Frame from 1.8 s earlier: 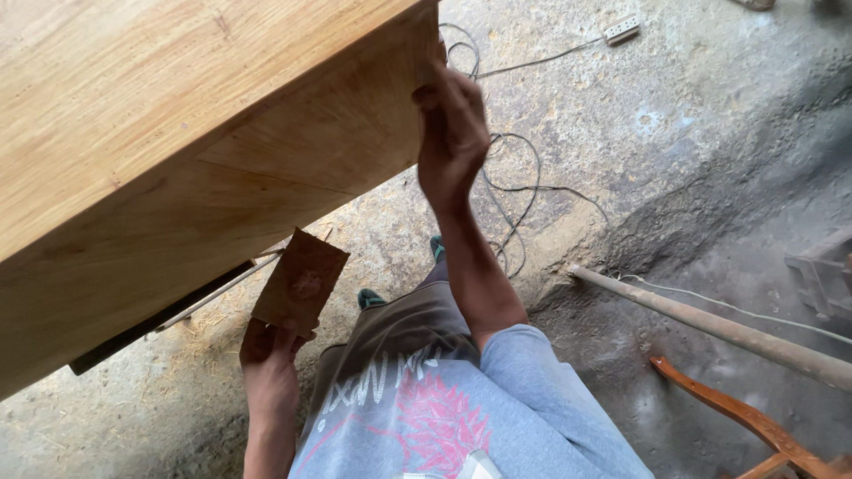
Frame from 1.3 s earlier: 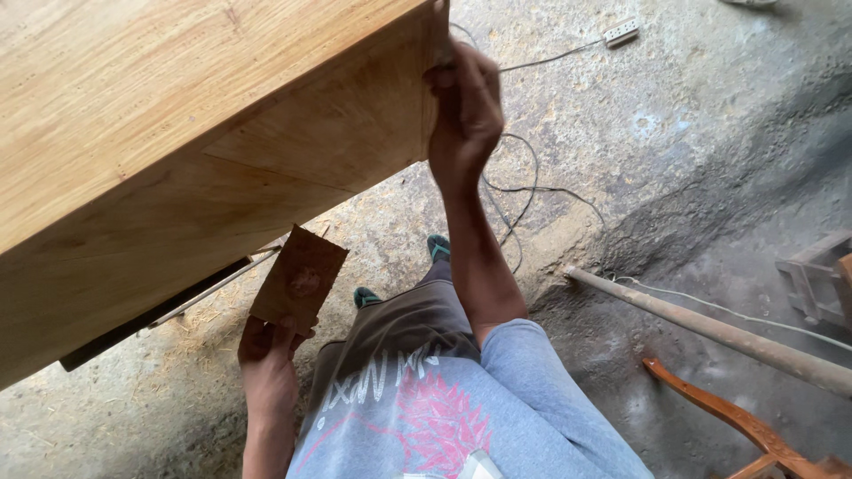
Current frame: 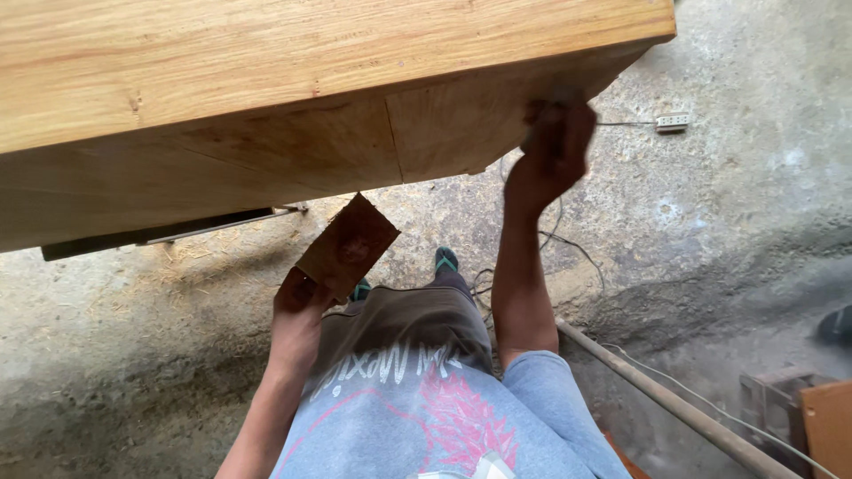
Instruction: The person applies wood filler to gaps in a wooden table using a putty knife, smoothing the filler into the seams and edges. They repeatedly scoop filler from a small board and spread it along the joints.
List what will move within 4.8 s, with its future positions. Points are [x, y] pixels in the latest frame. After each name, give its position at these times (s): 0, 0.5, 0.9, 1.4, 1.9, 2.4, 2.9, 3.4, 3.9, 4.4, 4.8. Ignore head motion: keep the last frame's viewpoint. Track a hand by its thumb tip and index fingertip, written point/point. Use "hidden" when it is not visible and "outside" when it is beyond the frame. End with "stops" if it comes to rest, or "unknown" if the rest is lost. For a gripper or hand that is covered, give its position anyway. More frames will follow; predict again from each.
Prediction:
small wooden board with filler: [347, 247] [339, 253] [307, 258] [299, 258] [285, 261] [285, 263] [291, 255] [306, 239] [329, 257] [350, 253] [358, 259]
metal putty knife: [549, 117] [472, 227] [441, 230] [429, 238] [411, 245] [434, 252] [538, 355] [528, 311] [533, 300] [534, 312] [536, 310]
left hand: [331, 280]/[327, 264] [322, 285]/[321, 273] [296, 288]/[296, 278] [287, 285]/[290, 277] [274, 291]/[277, 278] [274, 291]/[275, 278] [276, 283]/[275, 264] [291, 267]/[290, 251] [313, 283]/[310, 270] [337, 274]/[335, 269] [346, 278]/[343, 275]
right hand: [545, 118]/[544, 100] [475, 223]/[471, 206] [427, 231]/[435, 228] [413, 240]/[423, 243] [398, 248]/[406, 240] [425, 255]/[431, 249] [514, 352]/[524, 367] [514, 314]/[521, 315] [521, 307]/[527, 311] [521, 311]/[523, 317] [521, 303]/[524, 310]

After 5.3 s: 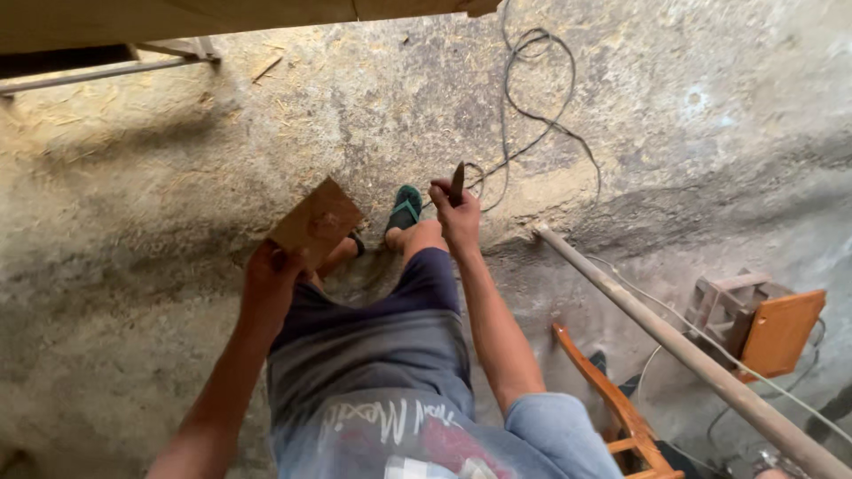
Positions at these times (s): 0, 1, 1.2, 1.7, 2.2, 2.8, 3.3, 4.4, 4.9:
small wooden board with filler: [317, 224] [342, 173] [339, 175] [322, 181] stops
metal putty knife: [457, 185] [408, 168] [415, 165] [481, 94] [485, 67] [504, 92] [499, 94] [504, 91] [488, 88]
left hand: [304, 253]/[298, 239] [334, 191]/[331, 182] [332, 191]/[328, 183] [316, 199]/[311, 191] stops
right hand: [435, 192]/[435, 187] [407, 178]/[403, 173] [414, 176]/[412, 169] [481, 101]/[481, 98] [484, 71]/[480, 73] [491, 81]/[482, 81] [485, 83]/[473, 82] [490, 78]/[477, 79] [478, 74]/[466, 78]

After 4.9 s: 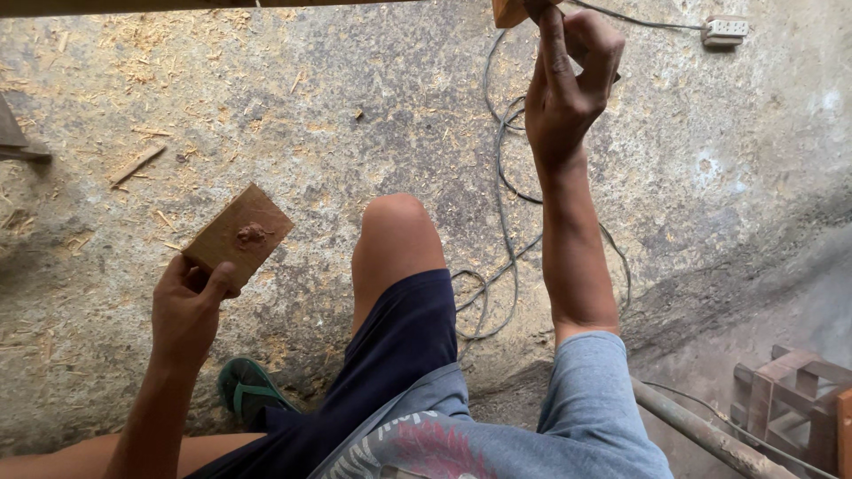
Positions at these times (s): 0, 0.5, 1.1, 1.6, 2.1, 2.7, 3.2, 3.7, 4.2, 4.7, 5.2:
small wooden board with filler: [238, 237] [240, 236] [247, 231] [252, 228] [257, 228] [256, 223] [255, 220] [251, 203] [251, 178] [262, 160] [236, 133]
metal putty knife: [570, 43] [577, 47] [585, 46] [620, 47] [601, 47] [579, 43] [478, 86] [434, 99] [374, 117] [297, 109] [345, 120]
left hand: [228, 266]/[218, 254] [230, 265]/[218, 253] [237, 258]/[226, 245] [241, 256]/[230, 242] [245, 255]/[234, 239] [245, 253]/[235, 241] [242, 249]/[232, 235] [243, 230]/[235, 218] [240, 207]/[234, 195] [254, 183]/[249, 166] [232, 155]/[227, 145]
right hand: [542, 32]/[542, 14] [556, 40]/[549, 24] [563, 38]/[554, 19] [584, 29]/[575, 11] [577, 33]/[571, 11] [561, 36]/[555, 19] [489, 93]/[492, 74] [438, 116]/[440, 97] [384, 127]/[376, 109] [328, 113]/[314, 103] [341, 138]/[343, 116]

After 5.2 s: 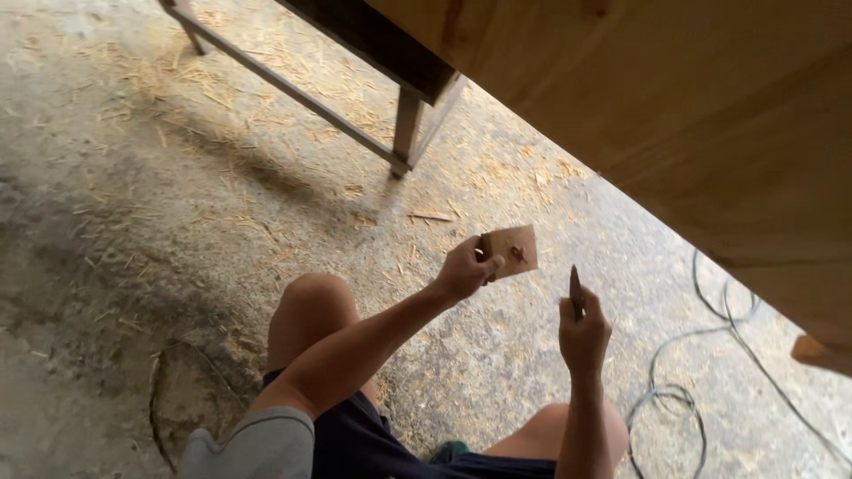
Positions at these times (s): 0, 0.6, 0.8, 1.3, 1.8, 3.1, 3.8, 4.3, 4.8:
small wooden board with filler: [510, 251] [509, 245] [511, 242] [509, 237] [519, 231] hidden hidden [546, 243] [540, 241]
metal putty knife: [576, 293] [581, 306] [577, 305] [574, 301] hidden hidden [482, 117] [476, 130] [476, 113]
left hand: [501, 259]/[493, 252] [503, 252]/[494, 243] [505, 250]/[495, 243] [504, 243]/[496, 237] [515, 238]/[506, 231] [525, 243]/[515, 241] [528, 244]/[519, 245] [530, 255]/[526, 243] [531, 256]/[524, 243]
right hand: [566, 299]/[576, 290] [567, 306]/[570, 306] [565, 304]/[567, 304] [566, 304]/[572, 301] [535, 225]/[531, 210] [459, 146]/[454, 113] [459, 120]/[520, 75] [457, 111]/[498, 73] [456, 112]/[508, 73]

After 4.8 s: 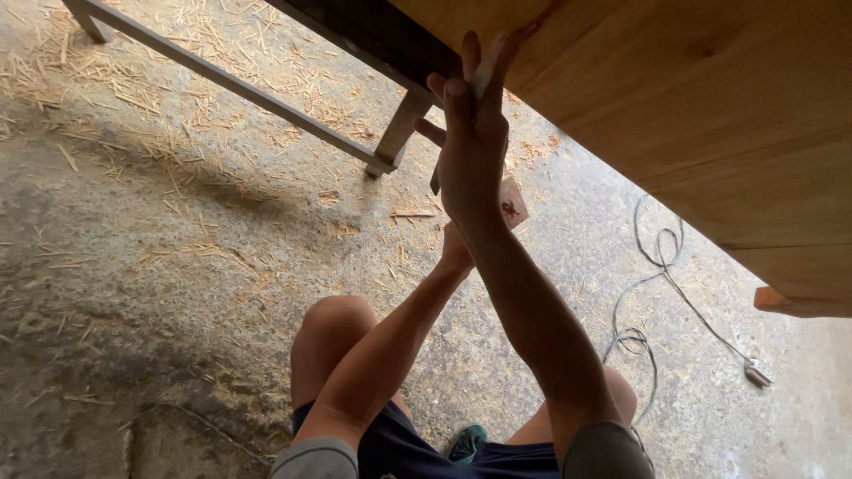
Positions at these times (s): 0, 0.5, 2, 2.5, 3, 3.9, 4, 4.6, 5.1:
small wooden board with filler: [510, 206] [482, 213] hidden hidden hidden [498, 211] stops
metal putty knife: [479, 85] [533, 157] [492, 117] [476, 145] [476, 147] [512, 138] [528, 124] [566, 72] [553, 81]
left hand: [504, 222]/[493, 209] [489, 212]/[484, 215] [496, 222]/[490, 217] [500, 220]/[490, 215] stops
right hand: [459, 86]/[511, 39] [510, 171]/[497, 144] [489, 125]/[472, 103] [492, 99]/[473, 78] [495, 99]/[475, 76] [506, 159]/[514, 140] [532, 139]/[531, 121] [565, 83]/[560, 59] [553, 103]/[542, 76]

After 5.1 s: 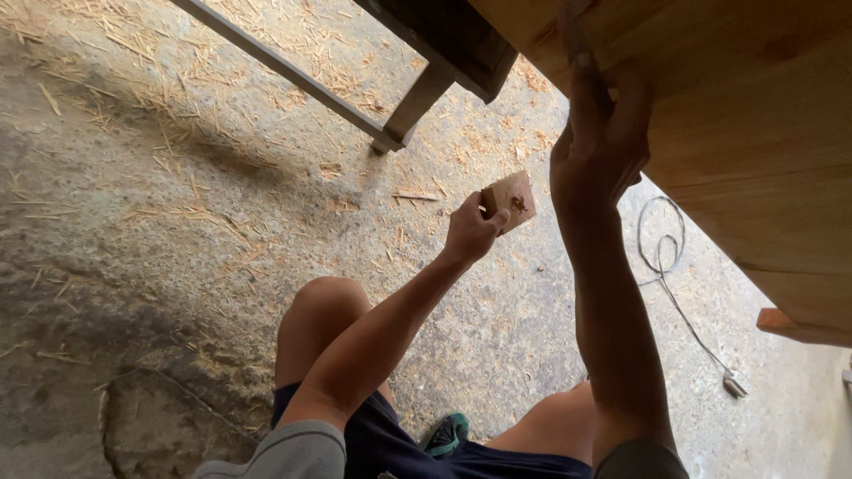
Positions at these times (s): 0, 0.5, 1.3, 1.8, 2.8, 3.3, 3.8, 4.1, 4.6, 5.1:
metal putty knife: [588, 67] [641, 71] [600, 80] [620, 78] [591, 88] [607, 79] [624, 73] [627, 143] [639, 236] [502, 198]
right hand: [584, 92]/[578, 59] [629, 83]/[627, 52] [599, 104]/[593, 70] [612, 105]/[611, 73] [587, 102]/[578, 74] [613, 91]/[608, 54] [603, 97]/[599, 57] [661, 134]/[628, 108] [675, 253]/[613, 202] [479, 207]/[503, 166]

